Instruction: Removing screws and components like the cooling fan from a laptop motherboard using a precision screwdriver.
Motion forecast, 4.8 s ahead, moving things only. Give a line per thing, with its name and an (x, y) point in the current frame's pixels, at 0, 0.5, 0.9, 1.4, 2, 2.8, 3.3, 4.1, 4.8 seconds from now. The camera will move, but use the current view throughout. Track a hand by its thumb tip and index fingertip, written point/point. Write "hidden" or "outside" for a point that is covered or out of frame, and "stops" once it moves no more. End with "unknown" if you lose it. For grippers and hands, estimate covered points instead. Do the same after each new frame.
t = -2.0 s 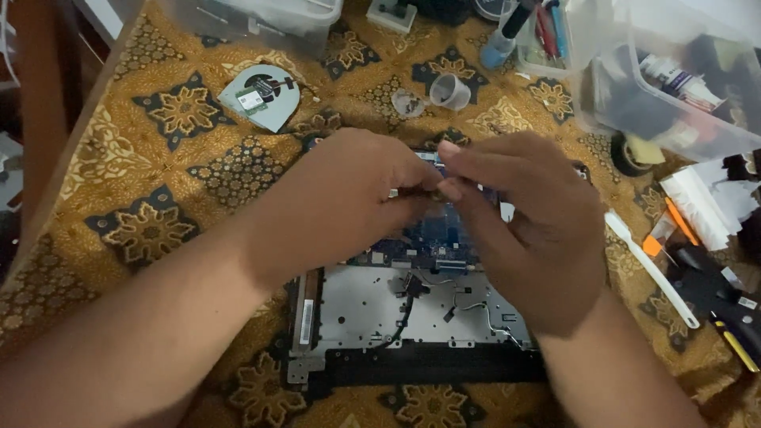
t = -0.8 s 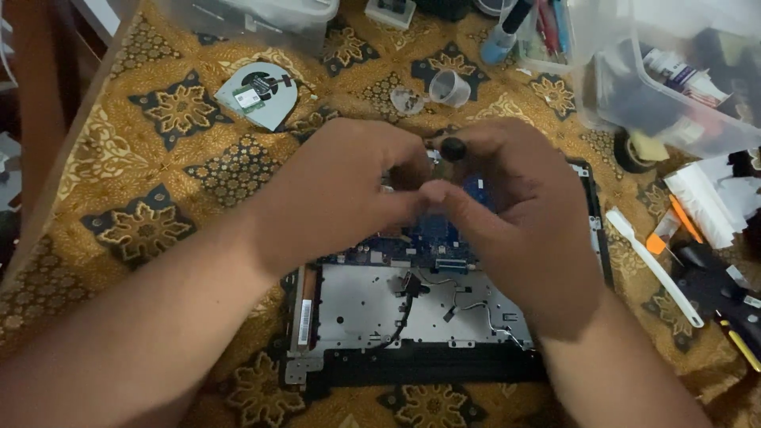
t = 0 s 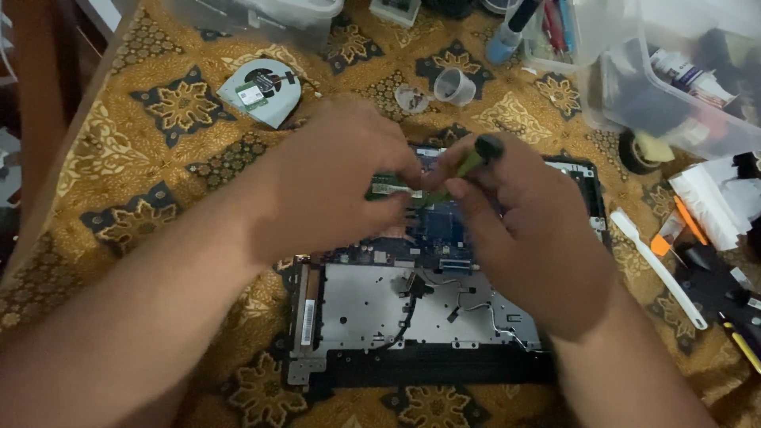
green precision screwdriver with black cap: (471, 163) (467, 181) (462, 187) (459, 198) (460, 194) (464, 201) (467, 193) (463, 196) (466, 201)
left hand: (416, 205)/(426, 192) (409, 202)/(405, 204) (407, 193)/(404, 208) (414, 208)/(406, 213) (411, 213)/(410, 212) (459, 238)/(405, 235) (469, 233)/(429, 234) (465, 230)/(408, 239) (458, 234)/(385, 233)
right hand: (455, 186)/(436, 182) (451, 202)/(457, 177) (448, 208)/(447, 185) (448, 211)/(432, 203) (452, 208)/(439, 198) (444, 215)/(453, 210) (450, 204)/(447, 198) (435, 216)/(439, 202) (448, 219)/(433, 209)

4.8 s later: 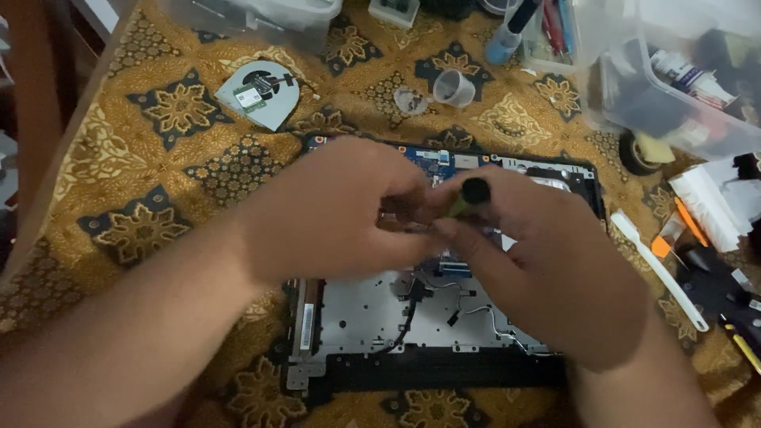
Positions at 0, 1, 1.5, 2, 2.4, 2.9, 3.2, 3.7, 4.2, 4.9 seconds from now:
green precision screwdriver with black cap: (464, 204) (414, 212) (413, 208) (405, 206) (400, 210) (404, 205) (389, 214) (388, 212) (399, 212) (392, 182)
left hand: (455, 238)/(382, 238) (370, 236)/(361, 234) (373, 228)/(354, 236) (373, 231)/(355, 229) (376, 232)/(360, 252) (389, 247)/(345, 230) (400, 245)/(365, 246) (391, 237)/(360, 238) (402, 238)/(364, 232) (380, 202)/(339, 206)
right hand: (445, 224)/(430, 212) (397, 230)/(400, 208) (396, 224)/(402, 199) (391, 222)/(392, 205) (378, 232)/(380, 206) (407, 225)/(426, 198) (396, 228)/(391, 202) (406, 217)/(399, 213) (393, 237)/(411, 221) (404, 218)/(432, 169)

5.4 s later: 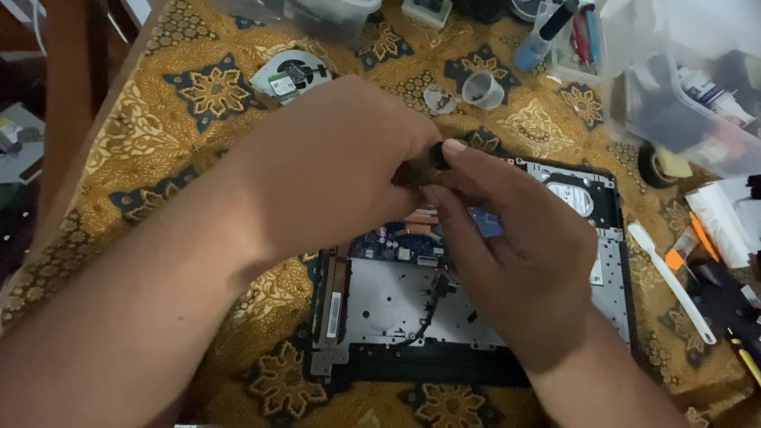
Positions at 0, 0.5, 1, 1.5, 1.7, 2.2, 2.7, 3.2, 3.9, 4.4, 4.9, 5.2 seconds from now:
green precision screwdriver with black cap: (424, 170) (427, 167) (428, 162) (426, 159) (429, 156) (423, 161) (445, 160) (440, 160) (433, 169) (448, 162) stops
left hand: (419, 186)/(377, 203) (417, 187)/(376, 200) (416, 189)/(378, 194) (429, 179)/(377, 197) (422, 179)/(376, 193) (417, 199)/(381, 185) (430, 196)/(403, 202) (435, 192)/(395, 195) (418, 193)/(386, 204) (412, 187)/(367, 182) (430, 196)/(395, 187) (416, 195)/(385, 195)
right hand: (438, 199)/(461, 153) (441, 196)/(463, 151) (444, 187)/(464, 144) (444, 185)/(458, 143) (445, 186)/(466, 139) (442, 182)/(458, 133) (442, 182)/(469, 164) (434, 181)/(447, 154) (444, 179)/(451, 178) (449, 177)/(466, 150) (447, 179)/(461, 152) (453, 175)/(458, 153)

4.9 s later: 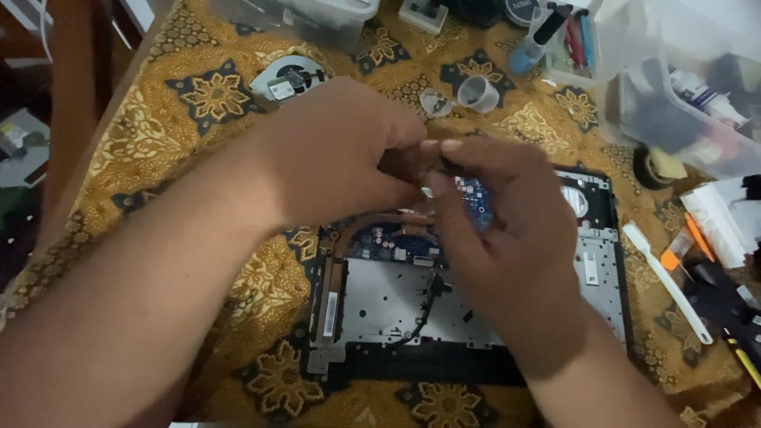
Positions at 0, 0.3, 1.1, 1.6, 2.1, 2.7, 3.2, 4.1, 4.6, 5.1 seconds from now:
green precision screwdriver with black cap: (438, 164) (433, 164) (434, 169) (458, 164) (425, 73) (431, 85) (428, 87) (430, 88) (418, 74) (388, 43)
copper heat pipe heatsink: (348, 231) (348, 231) (348, 231) (348, 231) (348, 231) (347, 229) (353, 223) (356, 219) (366, 218) (635, 256)
left hand: (424, 197)/(389, 188) (410, 196)/(379, 196) (430, 214)/(391, 202) (424, 197)/(385, 195) (421, 105)/(390, 117) (427, 133)/(367, 156) (423, 132)/(368, 159) (424, 135)/(372, 155) (420, 114)/(375, 147) (408, 101)/(359, 123)
right hand: (438, 180)/(451, 154) (444, 176)/(449, 154) (440, 181)/(454, 158) (459, 173)/(489, 144) (359, 334)/(310, 306) (307, 344)/(318, 335) (286, 367)/(310, 336) (294, 350)/(312, 324) (302, 357)/(314, 335) (728, 350)/(710, 332)

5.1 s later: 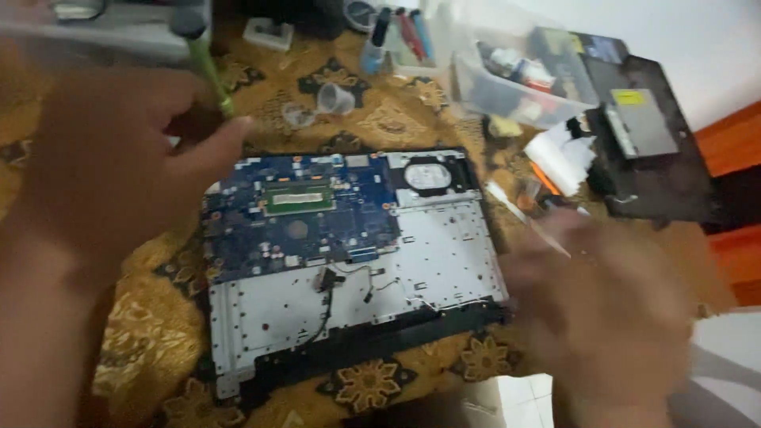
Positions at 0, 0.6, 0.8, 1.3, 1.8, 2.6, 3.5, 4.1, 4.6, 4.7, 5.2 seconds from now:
green precision screwdriver with black cap: (212, 74) (263, 130) (264, 134) (268, 134) (273, 137) (293, 143) (463, 128) (435, 152) stops
copper heat pipe heatsink: (464, 209) (630, 190) (616, 190) (593, 200) (580, 198) (570, 209) hidden hidden hidden hidden hidden
left hand: (248, 122)/(210, 150) (279, 167)/(236, 185) (279, 170)/(237, 190) (280, 171)/(235, 194) (279, 171)/(245, 191) (294, 172)/(278, 180) (307, 274)/(307, 138) (309, 274)/(310, 126) stops
right hand: (530, 260)/(517, 250) (654, 219)/(672, 226) (633, 219)/(648, 230) (611, 223)/(621, 229) (595, 226)/(609, 220) (558, 208)/(564, 194) (436, 166)/(435, 130) (428, 216)/(420, 147) (427, 213)/(418, 156) stops

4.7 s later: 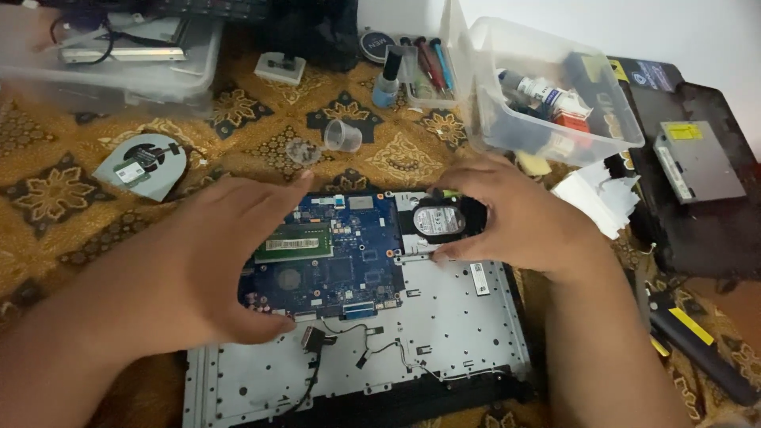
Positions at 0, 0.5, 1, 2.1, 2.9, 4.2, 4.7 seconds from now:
green precision screwdriver with black cap: (449, 193) (449, 195) (496, 184) (421, 297) (460, 207) (425, 216) (447, 215)
opened laptop with blue motherboard: (354, 309) (353, 310) (355, 310) (351, 309) (353, 310) (348, 357) (348, 357)
left hand: (299, 331)/(306, 168) (299, 328)/(310, 164) (298, 332)/(310, 170) (292, 341)/(315, 189) (291, 342)/(308, 183) (332, 250)/(327, 257) (343, 246)/(338, 253)
right hand: (438, 262)/(428, 192) (438, 263)/(429, 196) (467, 196)/(477, 166) (420, 289)/(376, 270) (449, 218)/(435, 190) (405, 210)/(381, 201) (423, 208)/(393, 197)

